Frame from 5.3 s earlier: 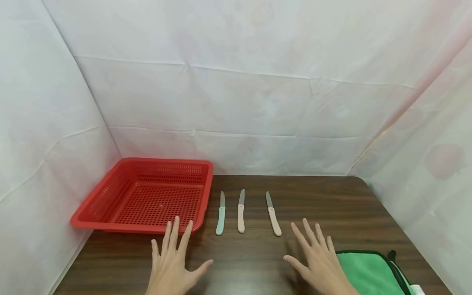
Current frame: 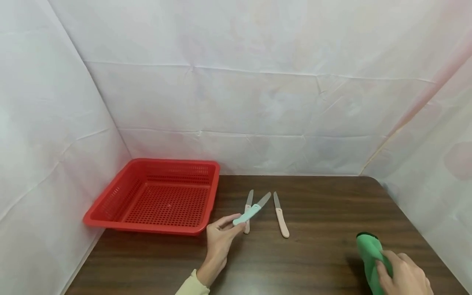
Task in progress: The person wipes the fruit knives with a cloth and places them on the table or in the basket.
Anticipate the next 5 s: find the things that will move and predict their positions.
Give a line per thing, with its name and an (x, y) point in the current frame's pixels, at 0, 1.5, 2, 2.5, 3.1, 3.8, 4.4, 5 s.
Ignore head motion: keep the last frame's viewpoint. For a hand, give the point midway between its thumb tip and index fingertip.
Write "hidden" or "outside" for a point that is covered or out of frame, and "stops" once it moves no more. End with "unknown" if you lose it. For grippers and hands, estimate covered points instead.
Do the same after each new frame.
mint-green handled fruit knife: (252, 211) (260, 244) (258, 243) (255, 247) (249, 252) (253, 253) (253, 255) (248, 257)
green cloth with black trim: (373, 261) (299, 252) (289, 236) (285, 236) (295, 258) (292, 249) (287, 242) (295, 261)
left hand: (242, 222) (237, 254) (236, 253) (232, 259) (224, 258) (227, 261) (226, 265) (220, 265)
right hand: (383, 261) (300, 233) (283, 246) (282, 249) (298, 247) (288, 249) (281, 263) (295, 261)

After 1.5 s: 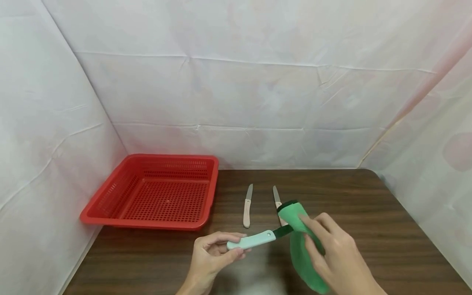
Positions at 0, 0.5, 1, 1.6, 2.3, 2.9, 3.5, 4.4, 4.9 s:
mint-green handled fruit knife: (262, 238) (261, 237) (257, 242) (251, 247) (255, 247) (256, 250) (250, 251) (255, 250) (259, 249)
green cloth with black trim: (302, 246) (292, 230) (288, 231) (298, 252) (296, 243) (290, 236) (298, 255) (305, 251) (291, 235)
left hand: (239, 249) (238, 248) (234, 254) (226, 253) (230, 256) (228, 261) (222, 261) (227, 258) (232, 255)
right hand: (303, 226) (286, 240) (285, 243) (301, 241) (292, 243) (285, 257) (298, 255) (305, 240) (284, 253)

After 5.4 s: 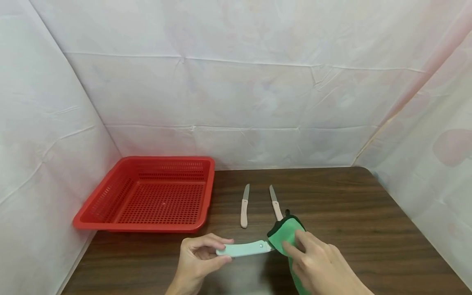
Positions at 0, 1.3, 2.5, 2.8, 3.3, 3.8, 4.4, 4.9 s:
green cloth with black trim: (291, 243) (292, 250) (309, 256) (310, 257) (309, 256) (310, 251) (287, 232) (290, 251)
left hand: (226, 257) (230, 256) (216, 252) (216, 247) (220, 242) (225, 249) (230, 249) (225, 251)
right hand: (290, 257) (291, 249) (310, 249) (311, 248) (311, 246) (315, 235) (278, 249) (291, 256)

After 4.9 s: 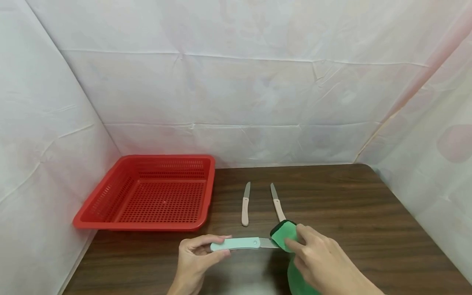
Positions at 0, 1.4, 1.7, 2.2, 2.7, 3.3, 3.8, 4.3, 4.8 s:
green cloth with black trim: (291, 249) (292, 229) (291, 230) (293, 246) (299, 248) (286, 233) (290, 247) (297, 248) (288, 233)
right hand: (292, 254) (271, 248) (280, 253) (293, 249) (296, 238) (277, 254) (291, 253) (297, 243) (273, 256)

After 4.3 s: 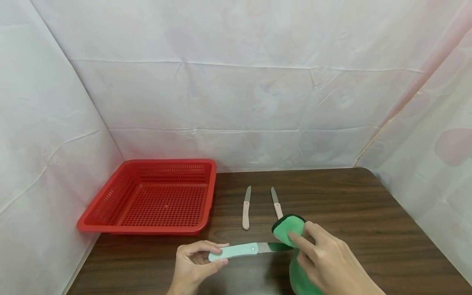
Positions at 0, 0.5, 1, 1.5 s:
mint-green handled fruit knife: (250, 249) (253, 250) (250, 250) (228, 230)
green cloth with black trim: (296, 250) (287, 235) (284, 245) (300, 251)
left hand: (222, 260) (227, 260) (222, 260) (200, 239)
right hand: (295, 245) (272, 257) (281, 258) (301, 255)

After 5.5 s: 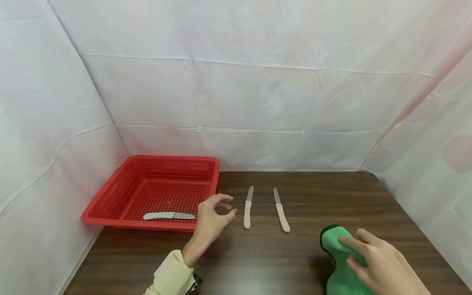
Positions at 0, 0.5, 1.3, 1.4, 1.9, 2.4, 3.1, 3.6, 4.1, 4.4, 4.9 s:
pale pink handled fruit knife: (248, 207) (248, 207) (246, 206) (245, 206) (244, 199) (252, 198) (261, 208) (260, 225) (265, 240) (265, 239) (259, 240)
green cloth with black trim: (343, 260) (341, 261) (341, 261) (341, 260) (341, 260) (345, 259) (345, 255) (336, 248) (309, 254) (299, 246) (298, 255)
left hand: (233, 207) (245, 212) (243, 216) (242, 215) (238, 203) (241, 203) (247, 215) (241, 233) (247, 247) (247, 248) (240, 250)
right hand: (339, 248) (338, 250) (342, 254) (343, 255) (343, 255) (349, 249) (353, 236) (343, 227) (310, 232) (286, 244) (293, 249)

